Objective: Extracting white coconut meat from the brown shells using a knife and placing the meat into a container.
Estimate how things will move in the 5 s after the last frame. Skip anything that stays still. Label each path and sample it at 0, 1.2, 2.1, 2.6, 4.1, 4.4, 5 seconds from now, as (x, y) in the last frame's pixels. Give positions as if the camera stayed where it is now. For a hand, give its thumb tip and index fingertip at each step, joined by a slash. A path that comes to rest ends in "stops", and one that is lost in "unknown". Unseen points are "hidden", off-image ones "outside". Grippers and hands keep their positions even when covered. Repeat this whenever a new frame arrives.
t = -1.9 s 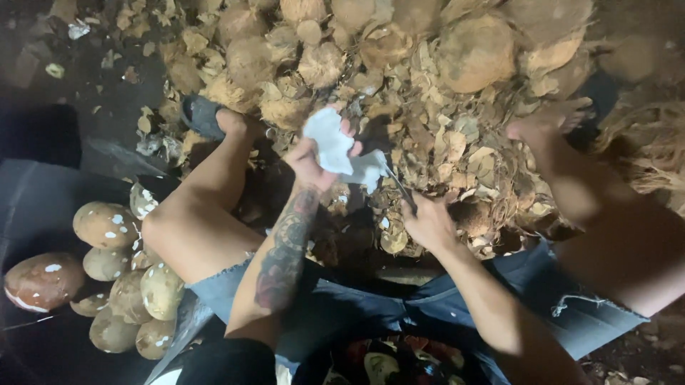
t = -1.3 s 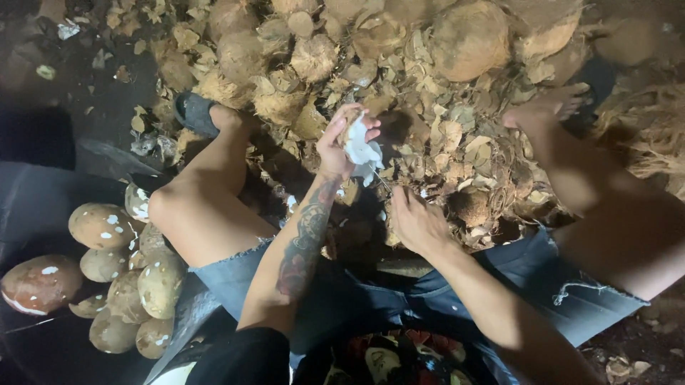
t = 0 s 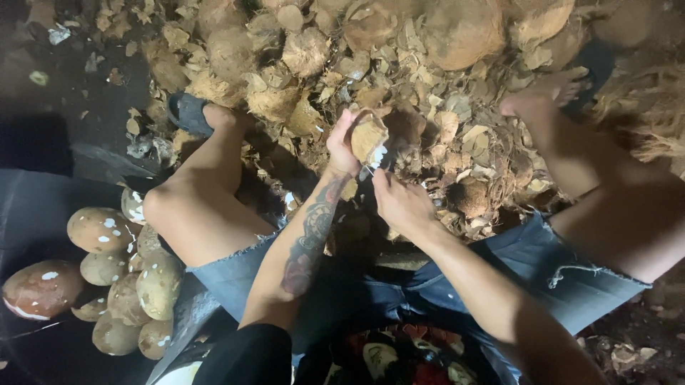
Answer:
coconut shell piece with white meat: (368, 139) (379, 138) (368, 139) (374, 136) (325, 155) (328, 152) (361, 137)
curved knife with purple handle: (375, 175) (370, 169) (368, 172) (371, 172) (382, 155) (389, 158) (382, 165)
left hand: (347, 106)/(372, 106) (367, 113)/(375, 117) (367, 113)/(384, 109) (368, 107)/(370, 112) (337, 130)/(341, 135) (346, 130)/(338, 135) (351, 107)/(361, 119)
right hand: (383, 189)/(381, 183) (376, 190)/(374, 173) (369, 180)/(388, 169) (368, 177)/(392, 175) (371, 169)/(369, 143) (380, 168)/(381, 165) (382, 176)/(384, 169)

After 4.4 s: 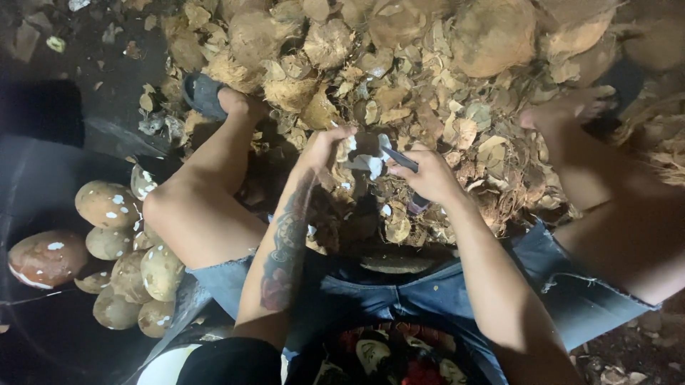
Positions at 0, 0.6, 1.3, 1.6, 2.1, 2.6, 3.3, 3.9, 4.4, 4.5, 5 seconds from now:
coconut shell piece with white meat: (344, 150) (379, 138) (401, 166) (387, 142) (388, 128) (402, 135) (401, 137) (399, 139) (391, 145) (374, 144) (359, 135)
curved knife with purple handle: (405, 163) (395, 168) (398, 165) (399, 163) (395, 165) (385, 165) (389, 165) (389, 163) (406, 155) (410, 152) (402, 160)
left hand: (366, 130)/(356, 134) (373, 107)/(381, 120) (416, 189)/(420, 162) (392, 133)/(410, 124) (374, 104)/(400, 94) (401, 113)/(423, 113) (402, 113)/(413, 118) (401, 113)/(412, 120) (394, 114)/(403, 122) (381, 117)/(390, 122) (336, 103)/(369, 106)
right hand: (394, 172)/(396, 168) (395, 179)/(398, 172) (392, 193)/(396, 187) (401, 176)/(400, 165) (394, 179)/(396, 164) (388, 178)/(395, 170) (391, 177)/(395, 172) (393, 176)/(397, 171) (405, 173)/(414, 159) (405, 170)/(415, 156) (398, 173)/(402, 168)

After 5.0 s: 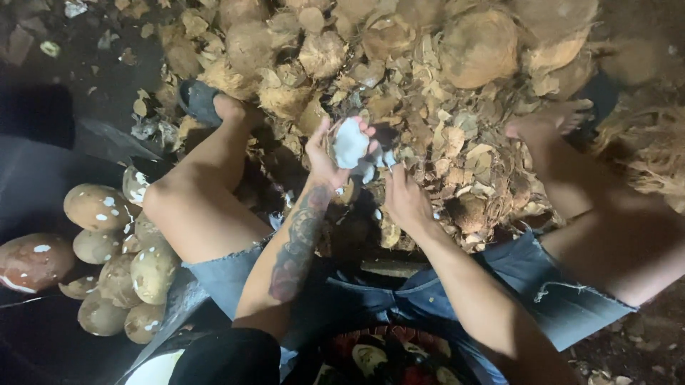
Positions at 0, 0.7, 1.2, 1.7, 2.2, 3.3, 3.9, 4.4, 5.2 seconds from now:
coconut shell piece with white meat: (349, 143) (379, 158) (357, 134) (350, 126) (359, 137) (388, 161) (384, 156) (383, 153) (386, 151)
curved knife with purple handle: (391, 168) (379, 186) (410, 177) (416, 169) (399, 175) hidden hidden hidden (382, 176)
left hand: (326, 113)/(358, 116) (391, 156)/(396, 151) (347, 103)/(365, 115) (301, 105)/(348, 95) (336, 116)/(375, 112) (397, 149)/(413, 129) (391, 140)/(400, 125) (390, 134)/(399, 122) (396, 134)/(392, 146)
right hand: (387, 181)/(391, 176) (370, 194)/(374, 190) (396, 178)/(404, 183) (402, 177)/(405, 183) (394, 183)/(397, 183) (377, 198)/(382, 182) (376, 193)/(384, 182) (378, 182)/(384, 188) (378, 187)/(386, 176)

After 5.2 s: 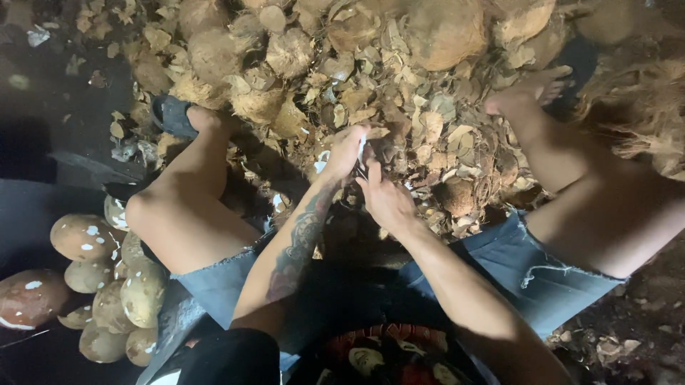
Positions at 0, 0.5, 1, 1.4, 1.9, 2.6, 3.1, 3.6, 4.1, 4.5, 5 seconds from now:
coconut shell piece with white meat: (364, 145) (325, 144) (331, 132) (362, 137) (359, 138) (340, 142) (315, 125) (337, 132) (342, 141) (347, 161) (357, 164)
curved knife with purple handle: (363, 171) (375, 155) (371, 168) (357, 171) (360, 165) (364, 156) (373, 158) (376, 159) (357, 171) (356, 182) hidden
left hand: (370, 127)/(369, 140) (320, 113)/(332, 116) (311, 112)/(334, 106) (351, 112)/(368, 114) (351, 116)/(363, 118) (339, 128)/(340, 135) (285, 101)/(319, 92) (313, 107)/(345, 92) (334, 115)/(355, 119) (353, 129)/(367, 131) (362, 124)/(364, 135)
right hand: (359, 183)/(367, 171) (365, 164)/(364, 148) (369, 180)/(372, 171) (360, 187)/(362, 174) (355, 189)/(359, 173) (358, 167)/(362, 148) (369, 170)/(375, 160) (381, 171)/(380, 167) (370, 193)/(367, 183) (366, 197)/(364, 184) (363, 195)/(365, 176)

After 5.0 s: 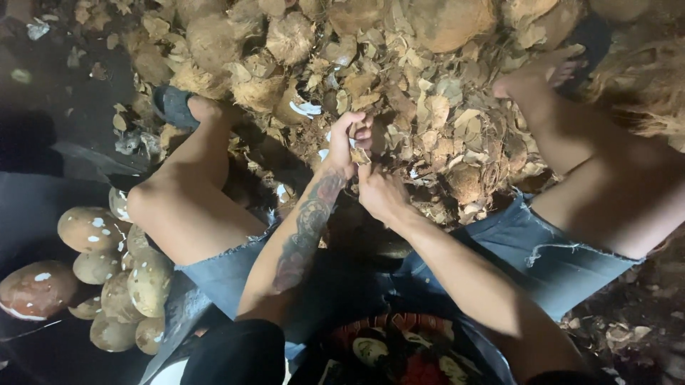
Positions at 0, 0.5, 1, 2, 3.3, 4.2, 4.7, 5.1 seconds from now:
coconut shell piece with white meat: (359, 151) (363, 139) (356, 144) (337, 138) (356, 138) (328, 137) (354, 136) (351, 139)
left hand: (363, 109)/(366, 121) (362, 108)/(367, 122) (346, 111)/(357, 114) (326, 116)/(340, 109) (354, 131)/(355, 124) (320, 113)/(341, 107) (357, 121)/(369, 114) (342, 114)/(354, 114)
right hand: (366, 183)/(368, 163) (365, 182)/(366, 160) (369, 179)/(365, 172) (364, 178)/(363, 173) (358, 182)/(360, 160) (362, 166)/(359, 158) (363, 180)/(363, 167) (361, 178)/(362, 155)

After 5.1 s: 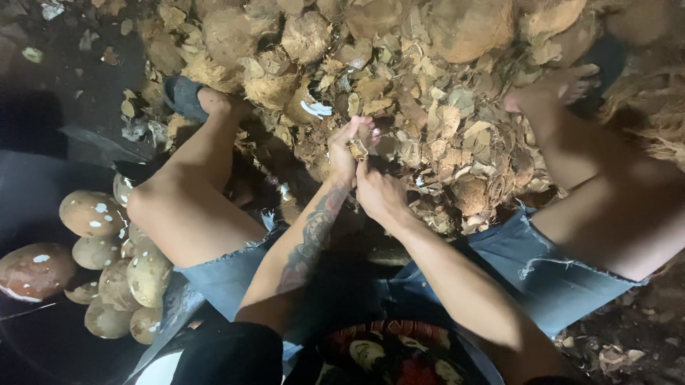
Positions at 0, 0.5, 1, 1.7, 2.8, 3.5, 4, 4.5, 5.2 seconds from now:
coconut shell piece with white meat: (359, 144) (331, 123) (334, 124) (350, 154) (356, 143) (339, 104) hidden hidden hidden
left hand: (351, 118)/(363, 120) (311, 100)/(338, 81) (320, 109)/(345, 96) (358, 123)/(350, 139) (346, 128)/(361, 116) (322, 89)/(334, 79) (341, 85)/(328, 65) (353, 138)/(353, 131) (363, 145)/(354, 132)
right hand: (366, 185)/(368, 161) (374, 166)/(381, 155) (359, 180)/(370, 178) (366, 188)/(366, 175) (371, 175)/(376, 160) (437, 131)/(443, 130) (440, 134)/(453, 133) (365, 138)/(379, 120) (365, 141)/(373, 116)

